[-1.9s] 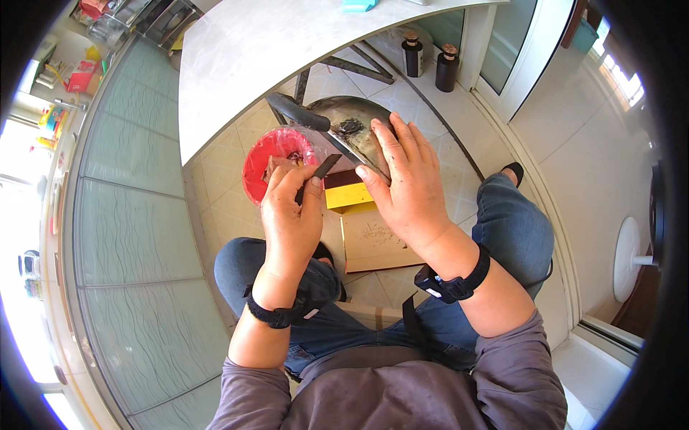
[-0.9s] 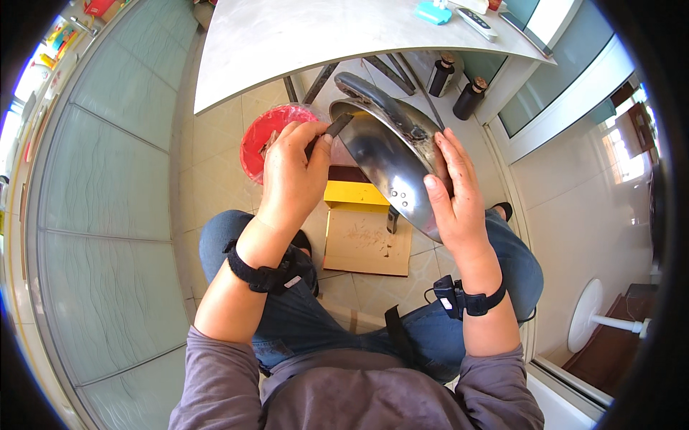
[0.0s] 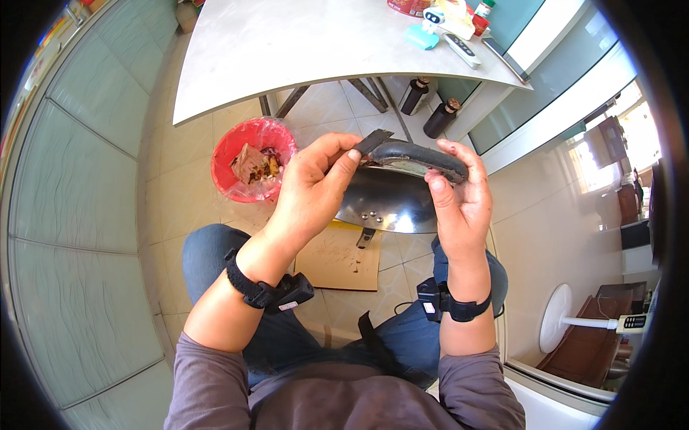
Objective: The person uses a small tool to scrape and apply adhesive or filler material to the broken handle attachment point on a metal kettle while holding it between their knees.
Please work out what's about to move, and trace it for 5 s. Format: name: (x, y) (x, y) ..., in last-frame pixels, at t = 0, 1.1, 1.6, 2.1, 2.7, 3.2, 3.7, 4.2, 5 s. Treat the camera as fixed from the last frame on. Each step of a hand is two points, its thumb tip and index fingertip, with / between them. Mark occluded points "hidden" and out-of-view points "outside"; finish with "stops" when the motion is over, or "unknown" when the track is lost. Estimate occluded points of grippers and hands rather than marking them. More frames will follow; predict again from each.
small flat metal scraper blade: (366, 146) (349, 145) (339, 150) (357, 158) (339, 151) (355, 159) (339, 158) (347, 160) (350, 164)
left hand: (357, 152)/(363, 146) (344, 154)/(346, 151) (337, 146)/(355, 148) (353, 151)/(365, 161) (333, 142)/(351, 143) (351, 151)/(365, 160) (334, 147)/(350, 155) (344, 151)/(355, 160) (346, 155)/(359, 163)
right hand: (432, 177)/(447, 143) (427, 159)/(416, 136) (411, 159)/(432, 165) (391, 159)/(443, 157) (419, 166)/(424, 138) (392, 163)/(439, 154) (440, 168)/(429, 143) (421, 167)/(436, 160) (420, 169)/(445, 150)

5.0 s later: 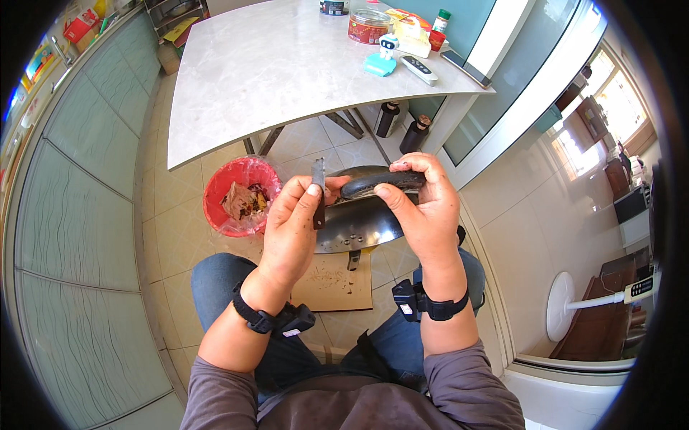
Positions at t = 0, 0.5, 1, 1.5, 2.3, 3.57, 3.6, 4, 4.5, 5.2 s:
right hand: (377, 188)/(399, 167) (356, 197)/(386, 172) (380, 193)/(382, 175) (374, 201)/(388, 187) (367, 200)/(378, 184) (381, 181)/(369, 184) (380, 181)/(368, 185) (374, 186)/(360, 185) (371, 183)/(361, 185) (388, 179)/(384, 180)

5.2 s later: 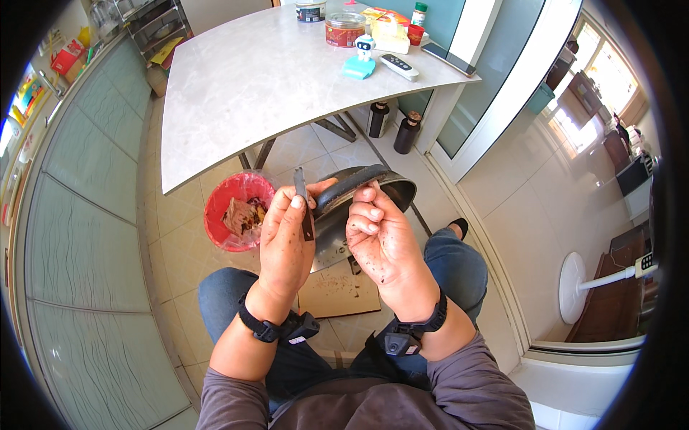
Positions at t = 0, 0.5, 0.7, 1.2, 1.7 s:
left hand: (297, 198)/(309, 204) (301, 200)/(311, 206) (294, 198)/(304, 203) (289, 197)/(298, 202) (282, 196)/(295, 197)
right hand: (374, 182)/(370, 184) (373, 182)/(369, 187) (357, 190)/(351, 198) (338, 206)/(333, 193) (321, 205)/(317, 200)

